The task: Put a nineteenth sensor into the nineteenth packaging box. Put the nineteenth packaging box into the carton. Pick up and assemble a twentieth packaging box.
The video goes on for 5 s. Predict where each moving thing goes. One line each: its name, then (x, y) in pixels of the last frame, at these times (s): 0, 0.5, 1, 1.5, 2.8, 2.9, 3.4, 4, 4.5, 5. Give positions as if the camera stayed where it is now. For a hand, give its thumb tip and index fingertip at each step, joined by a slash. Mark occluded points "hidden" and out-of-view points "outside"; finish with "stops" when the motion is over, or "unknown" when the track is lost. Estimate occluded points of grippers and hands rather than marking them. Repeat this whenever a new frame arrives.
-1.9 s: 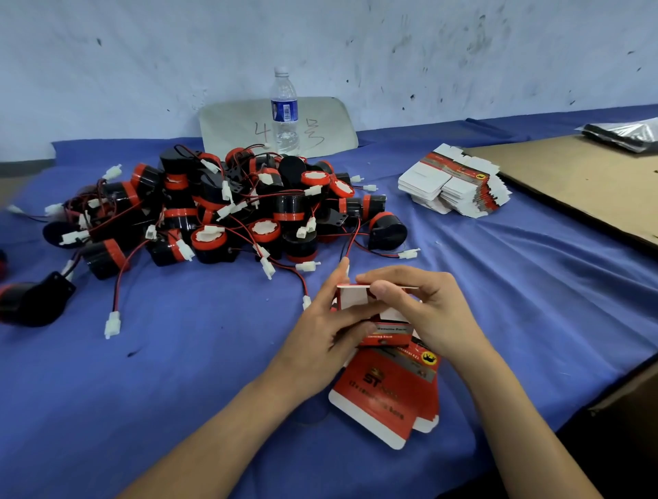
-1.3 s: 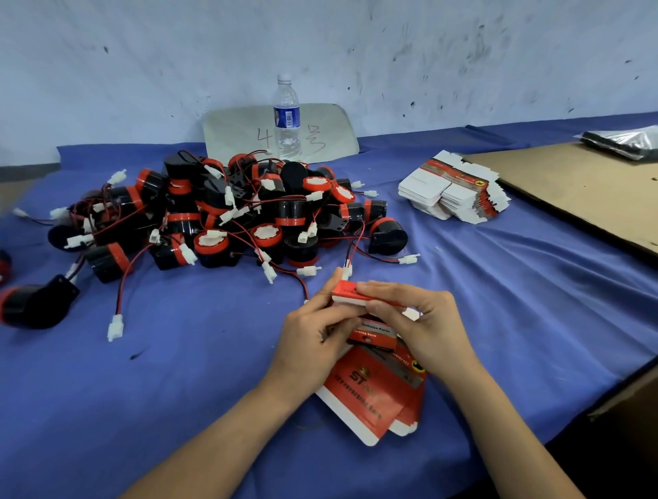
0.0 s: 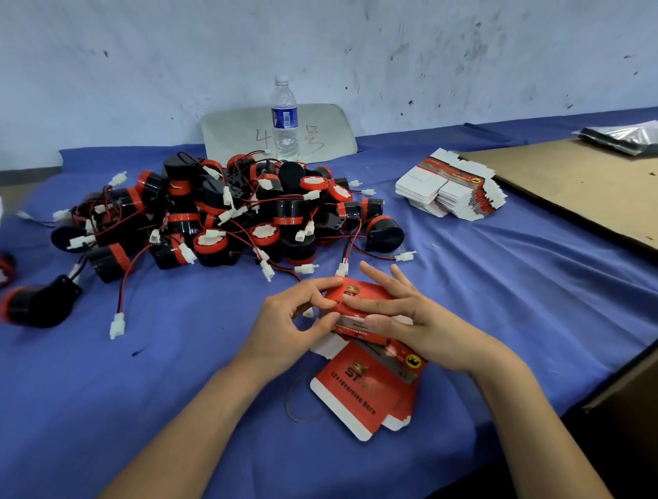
red and white packaging box: (364, 370) (364, 370) (364, 370) (364, 370) hidden hidden hidden (351, 326) (404, 267) (413, 328)
banded stack of flat box blanks: (403, 407) (403, 407) (403, 407) (403, 407) (403, 407) (403, 407) (403, 407) (403, 407) (403, 407) (361, 389)
left hand: (336, 311)/(332, 310) (350, 322)/(350, 298) (358, 322)/(359, 319) (355, 329)/(350, 275) unknown
right hand: (364, 320)/(338, 300) (387, 331)/(364, 309) (381, 338)/(362, 321) (379, 314)/(366, 285) unknown

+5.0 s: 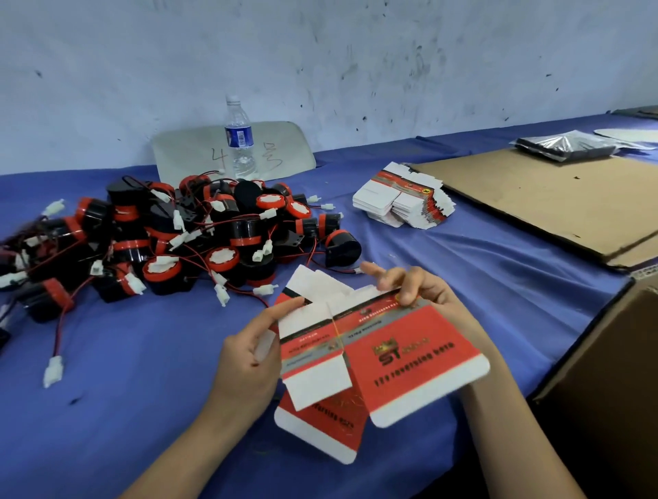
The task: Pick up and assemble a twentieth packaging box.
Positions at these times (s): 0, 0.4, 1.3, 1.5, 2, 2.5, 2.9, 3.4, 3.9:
red and white packaging box: (368, 343) (342, 312) (336, 339) (335, 340) (341, 329) (347, 286) (382, 261) (317, 316) (310, 333)
banded stack of flat box blanks: (321, 412) (300, 364) (265, 270) (257, 271) (246, 271) (267, 295) (295, 310) (295, 384) (291, 386)
left hand: (285, 324)/(298, 304) (268, 320)/(264, 275) (257, 304)/(216, 262) (238, 308)/(196, 264) (235, 306)/(183, 268) (243, 308)/(202, 265) (268, 317)/(244, 269) (308, 338)/(285, 283) (306, 341)/(257, 265)
right hand: (400, 294)/(401, 294) (381, 287)/(399, 293) (359, 300)/(347, 260) (360, 301)/(347, 262) (369, 296)/(359, 258) (384, 277)/(399, 243) (418, 269)/(433, 257) (349, 303)/(345, 284) (334, 319)/(332, 306)

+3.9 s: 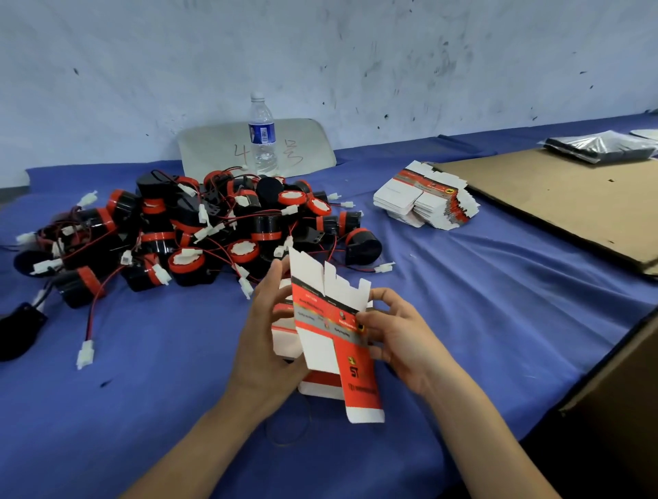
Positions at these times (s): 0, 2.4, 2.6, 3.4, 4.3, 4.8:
red and white packaging box: (331, 329) (336, 351) (340, 351) (331, 341) (317, 325) (308, 335)
black and red wired sensor: (363, 247) (363, 247) (363, 247) (363, 247) (365, 232) (409, 232)
right hand: (355, 317)/(353, 303) (330, 307)/(307, 306) (336, 300)/(327, 313) (434, 254)/(423, 248) (354, 232)/(359, 222) (419, 212)/(431, 223)

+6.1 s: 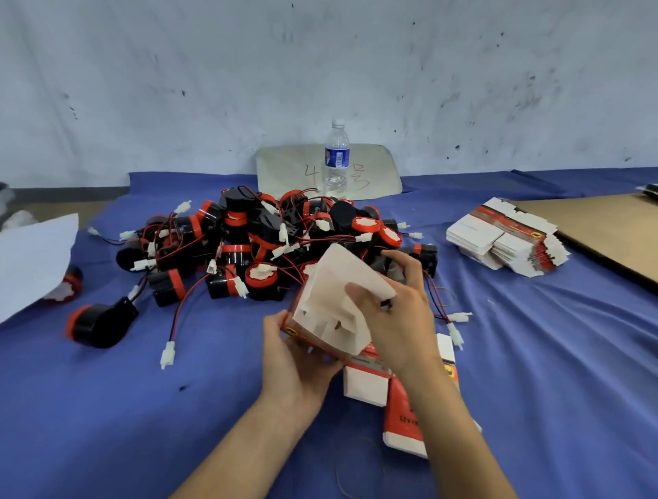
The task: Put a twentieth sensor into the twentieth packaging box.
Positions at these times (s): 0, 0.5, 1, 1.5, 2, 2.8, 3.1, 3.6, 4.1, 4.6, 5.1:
red and white packaging box: (329, 307) (332, 308) (341, 302) (349, 301) (341, 310) (327, 304) (339, 311) (337, 311) (316, 305) (328, 311) (348, 319)
black and red wired sensor: (391, 270) (391, 270) (408, 280) (406, 276) (404, 272) (386, 266) (363, 298) (338, 316) (313, 308) (332, 312) hidden
left hand: (296, 309)/(322, 313) (289, 303)/(326, 300) (299, 294)/(340, 284) (329, 309)/(340, 284) (304, 307)/(348, 294) (297, 304)/(332, 288) (314, 320)/(347, 299) (309, 303)/(346, 297) (294, 299)/(324, 287) (305, 303)/(331, 290) (326, 305)/(335, 292)
right hand: (345, 284)/(344, 290) (348, 284)/(348, 284) (345, 315)/(361, 292) (352, 316)/(377, 278) (352, 289)/(366, 272) (401, 284)/(396, 255) (350, 295)/(354, 288) (346, 300)/(347, 287) (414, 309)/(409, 285) (375, 292)/(364, 291) (356, 309)/(346, 297)

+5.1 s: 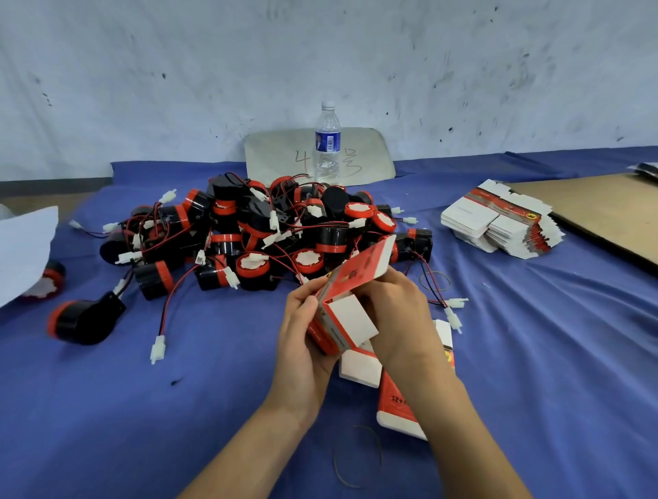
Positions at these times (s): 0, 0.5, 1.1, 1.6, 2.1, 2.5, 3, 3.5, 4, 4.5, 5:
red and white packaging box: (342, 307) (329, 310) (332, 303) (307, 302) (313, 300) (321, 299) (329, 298) (324, 308) (331, 317) (334, 321) (340, 313)
black and red wired sensor: hidden hidden (345, 307) (315, 304) (323, 307) (331, 313) hidden hidden hidden hidden hidden
left hand: (319, 293)/(329, 279) (308, 295)/(339, 283) (330, 302)/(331, 290) (310, 298)/(318, 281) (320, 298)/(313, 278) (328, 297)/(326, 274) (340, 305)/(325, 279) (343, 308)/(333, 284) (354, 308)/(334, 284) (351, 305)/(350, 289) (336, 312)/(325, 256)
right hand: (351, 296)/(340, 284) (354, 281)/(358, 269) (358, 292)/(334, 279) (332, 293)/(316, 283) (338, 299)/(330, 288) (344, 299)/(334, 269) (348, 296)/(337, 272) (345, 295)/(345, 255) (333, 299)/(321, 282) (331, 302)/(321, 289) (341, 300)/(335, 288)

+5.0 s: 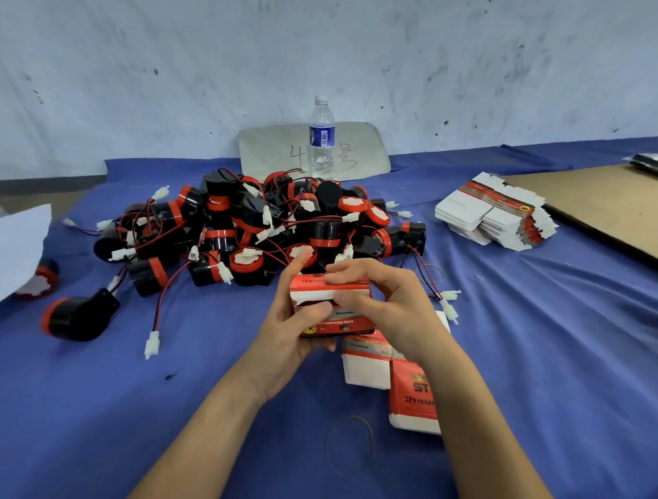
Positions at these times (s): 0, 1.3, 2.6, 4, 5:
red and white packaging box: (331, 306) (343, 301) (346, 310) (325, 298) (312, 299)
left hand: (327, 305)/(317, 250) (320, 288)/(333, 273) (369, 340)/(337, 260) (346, 320)/(301, 247) (310, 287)/(296, 274)
right hand: (332, 293)/(325, 282) (350, 274)/(341, 272) (353, 264)/(345, 262) (306, 306)/(308, 245) (307, 327)/(316, 274)

